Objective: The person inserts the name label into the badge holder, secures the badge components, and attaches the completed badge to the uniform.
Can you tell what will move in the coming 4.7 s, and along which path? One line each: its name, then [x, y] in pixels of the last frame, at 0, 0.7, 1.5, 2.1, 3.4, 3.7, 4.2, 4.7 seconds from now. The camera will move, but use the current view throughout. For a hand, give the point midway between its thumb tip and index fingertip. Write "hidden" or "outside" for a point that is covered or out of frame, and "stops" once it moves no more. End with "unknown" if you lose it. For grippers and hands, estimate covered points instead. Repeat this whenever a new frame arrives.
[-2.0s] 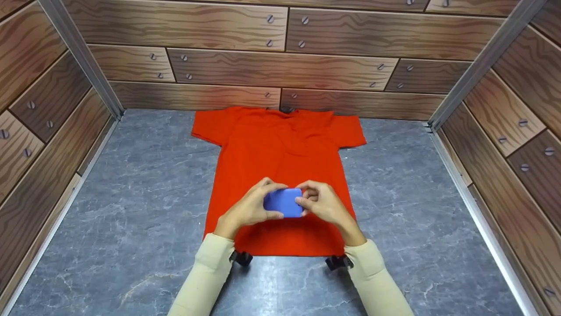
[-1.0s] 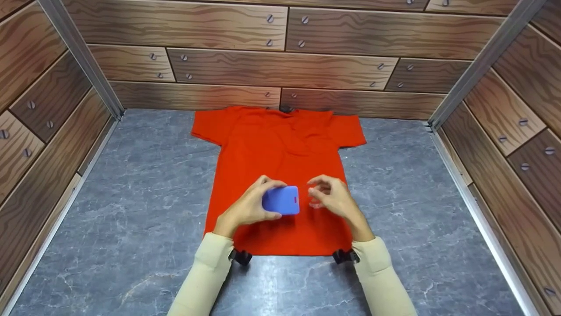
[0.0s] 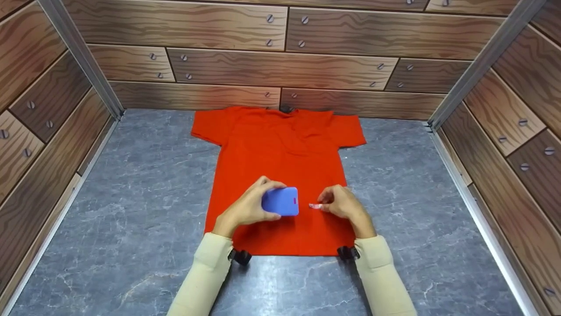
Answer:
metal badge clip with clear strap: [318, 206] [317, 210] [314, 206] [310, 204] [309, 206] [309, 206] [309, 207] [304, 209]
right hand: [327, 208] [326, 215] [323, 211] [315, 208] [312, 210] [314, 210] [314, 211] [310, 212]

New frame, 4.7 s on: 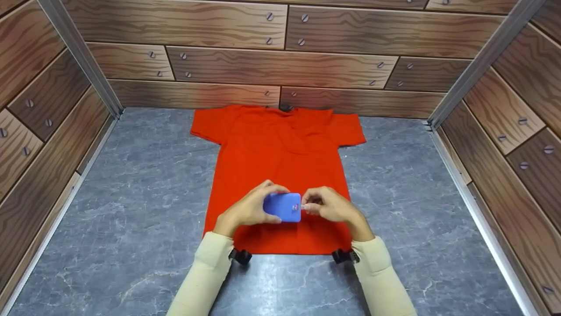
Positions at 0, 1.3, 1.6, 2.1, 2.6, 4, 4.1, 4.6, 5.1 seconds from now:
blue badge holder: [282, 207] [290, 214] [290, 216] [285, 223] [278, 226] [280, 218] stops

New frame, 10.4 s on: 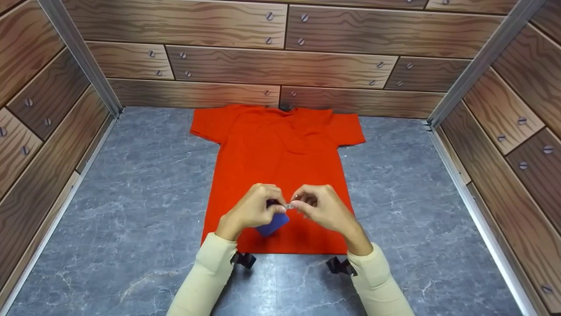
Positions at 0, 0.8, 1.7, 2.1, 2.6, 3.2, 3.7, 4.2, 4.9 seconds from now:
blue badge holder: [272, 222] [272, 222] [278, 220] [278, 219] [278, 219] [281, 220] [283, 220] [281, 218] [291, 226]

